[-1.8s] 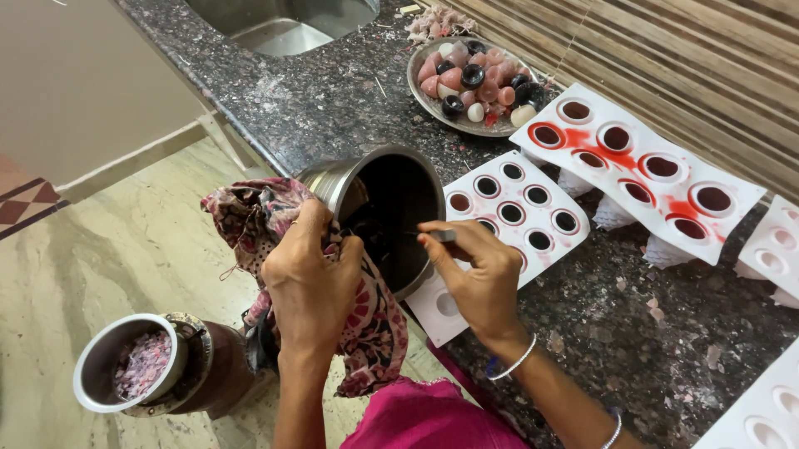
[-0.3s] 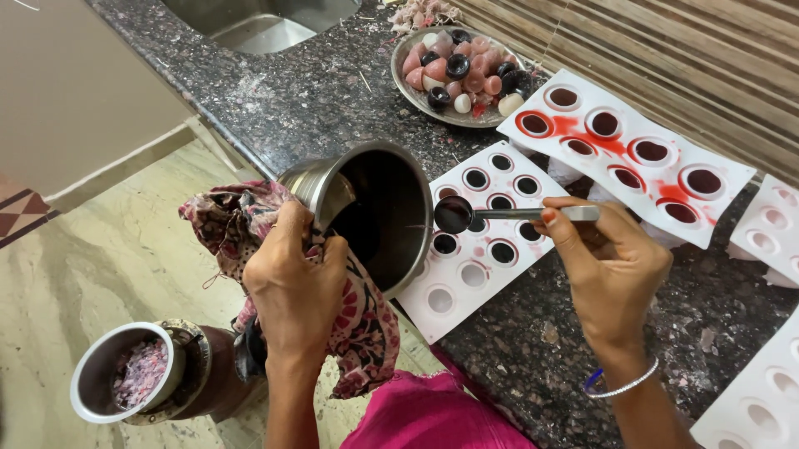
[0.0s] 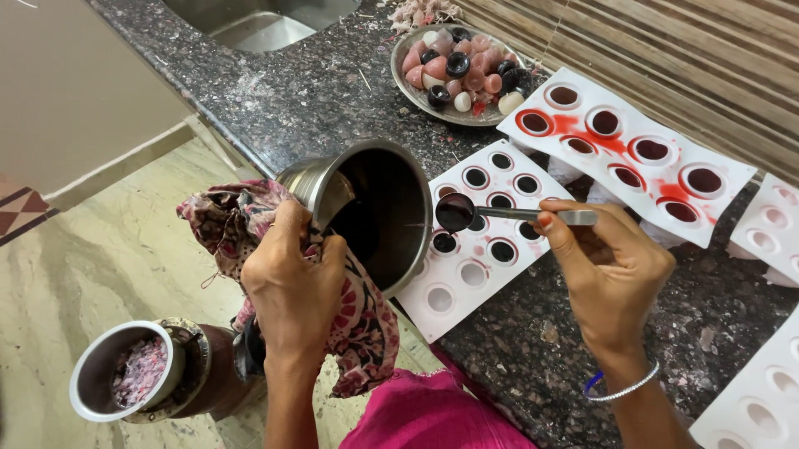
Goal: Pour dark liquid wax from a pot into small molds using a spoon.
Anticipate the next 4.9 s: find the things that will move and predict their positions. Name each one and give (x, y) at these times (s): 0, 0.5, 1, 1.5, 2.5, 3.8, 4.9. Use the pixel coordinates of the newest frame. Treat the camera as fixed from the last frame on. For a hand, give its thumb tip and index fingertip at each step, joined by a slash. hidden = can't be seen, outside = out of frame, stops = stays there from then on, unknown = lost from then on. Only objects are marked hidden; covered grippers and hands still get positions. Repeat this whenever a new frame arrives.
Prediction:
long-handled metal spoon: (512, 215) (512, 218) (508, 224) (507, 225) (377, 234) (556, 243) (504, 290)
right hand: (548, 217)/(554, 200) (546, 222)/(552, 207) (540, 229)/(544, 214) (541, 232)/(543, 218) (391, 238)/(389, 222) (605, 234)/(602, 219) (527, 346)/(526, 332)

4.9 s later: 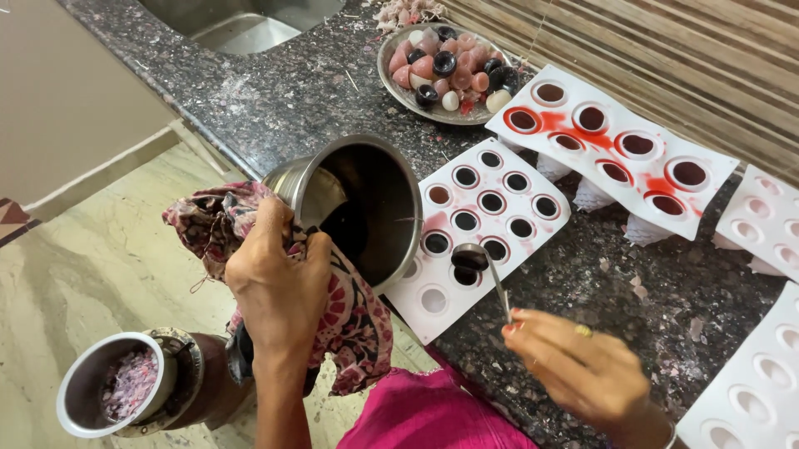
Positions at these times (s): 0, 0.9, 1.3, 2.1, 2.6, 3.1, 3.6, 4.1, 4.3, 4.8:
steel pot: (350, 211) (348, 215) (343, 215) (336, 224) (336, 231) (346, 220) (351, 214) stops
pink patterned cloth: (295, 274) (291, 284) (286, 285) (272, 291) (273, 293) (287, 289) (296, 284) (297, 281) stops
long-handled metal spoon: (496, 282) (447, 234) (363, 242) (390, 236) (479, 234) (542, 236) (525, 248) (504, 270) (499, 280) (504, 278)
left hand: (314, 231)/(290, 218) (318, 233)/(294, 221) (317, 236)/(294, 229) (313, 243)/(292, 231) (316, 247)/(293, 236) (316, 244)/(295, 231) (323, 240)/(299, 231) stops
right hand: (520, 335)/(519, 322) (495, 264)/(497, 251) (383, 256)/(377, 238) (418, 222)/(415, 210) (534, 212)/(531, 201) (593, 220)/(589, 209) (564, 249)/(563, 239) (529, 312)/(527, 305) (518, 341)/(517, 330) (529, 339)/(528, 327)

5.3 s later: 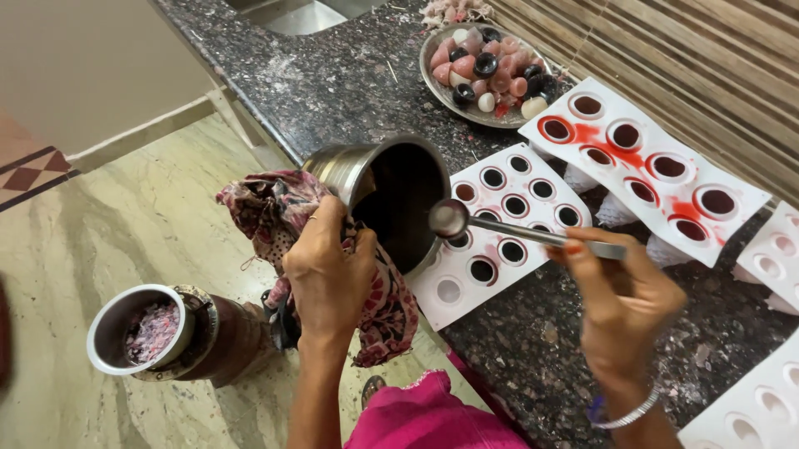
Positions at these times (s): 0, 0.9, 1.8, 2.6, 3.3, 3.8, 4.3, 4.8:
long-handled metal spoon: (522, 233) (414, 218) (555, 251) (540, 275) (530, 281) (524, 286) (521, 291) (540, 289)
left hand: (362, 226)/(342, 220) (357, 228)/(341, 218) (360, 230)/(340, 216) (355, 228)/(338, 218) (354, 230)/(337, 221) (355, 232)/(336, 227) (352, 234)/(333, 225) (336, 238)/(320, 230)
right hand: (571, 241)/(569, 228) (434, 227)/(429, 210) (612, 256)/(609, 243) (577, 304)/(580, 289) (563, 327)/(566, 317) (547, 345)/(551, 333) (543, 358)/(543, 349) (581, 342)/(582, 332)

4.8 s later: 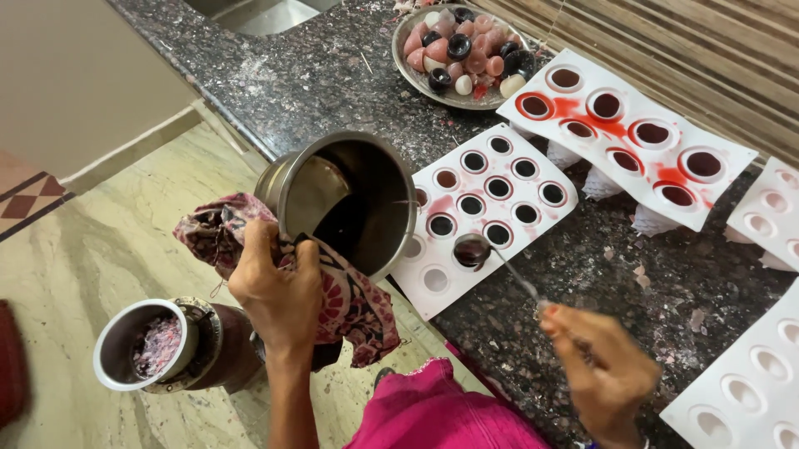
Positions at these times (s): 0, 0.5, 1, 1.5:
steel pot: (338, 206) (321, 249) (321, 278) (293, 237)
pink patterned cloth: (295, 277) (286, 336) (280, 363) (247, 302)
long-handled metal spoon: (512, 272) (508, 256) (360, 279) (323, 246)
left hand: (297, 241)/(278, 235) (274, 292)/(252, 290) (282, 327)/(260, 321) (260, 273)/(239, 262)
right hand: (556, 322)/(555, 312) (573, 280)/(569, 273) (393, 299)/(388, 284) (344, 273)/(339, 258)

